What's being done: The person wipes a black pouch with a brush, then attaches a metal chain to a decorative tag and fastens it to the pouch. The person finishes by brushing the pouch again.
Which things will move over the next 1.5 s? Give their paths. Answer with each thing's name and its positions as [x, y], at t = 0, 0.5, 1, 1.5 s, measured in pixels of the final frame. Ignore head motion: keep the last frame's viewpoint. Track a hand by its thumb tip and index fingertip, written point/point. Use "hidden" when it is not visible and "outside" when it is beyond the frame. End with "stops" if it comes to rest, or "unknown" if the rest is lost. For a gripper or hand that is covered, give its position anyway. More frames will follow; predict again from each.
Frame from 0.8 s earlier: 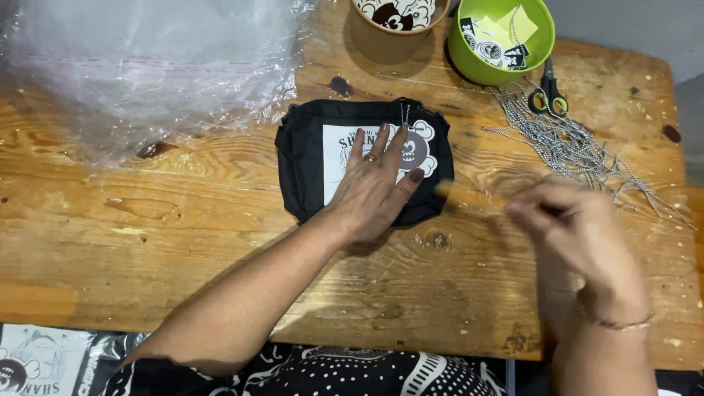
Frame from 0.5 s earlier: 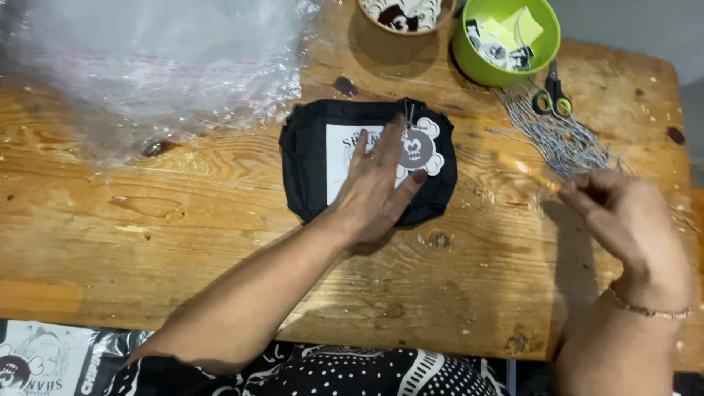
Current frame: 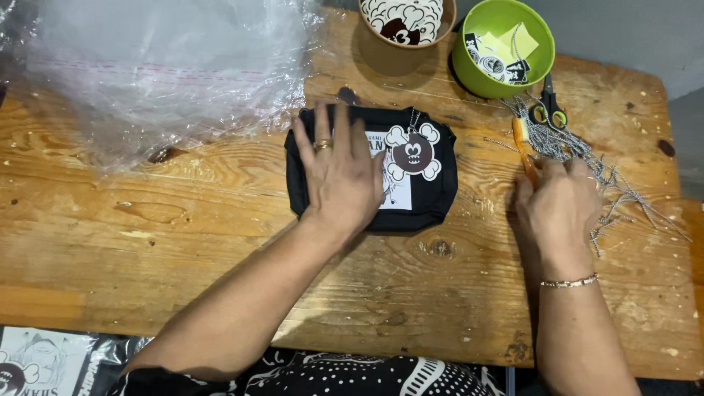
orange toothbrush: [529, 163] [535, 178] stops
black pouch with white label and skull tag: [372, 169] [384, 172] [390, 173] [397, 173]
left hand: [384, 151]/[361, 122] [406, 167]/[386, 134] [399, 167]/[365, 128] [403, 168]/[375, 124]
right hand: [520, 177]/[537, 164] [417, 187]/[432, 149] [406, 195]/[430, 152] [400, 210]/[420, 157]

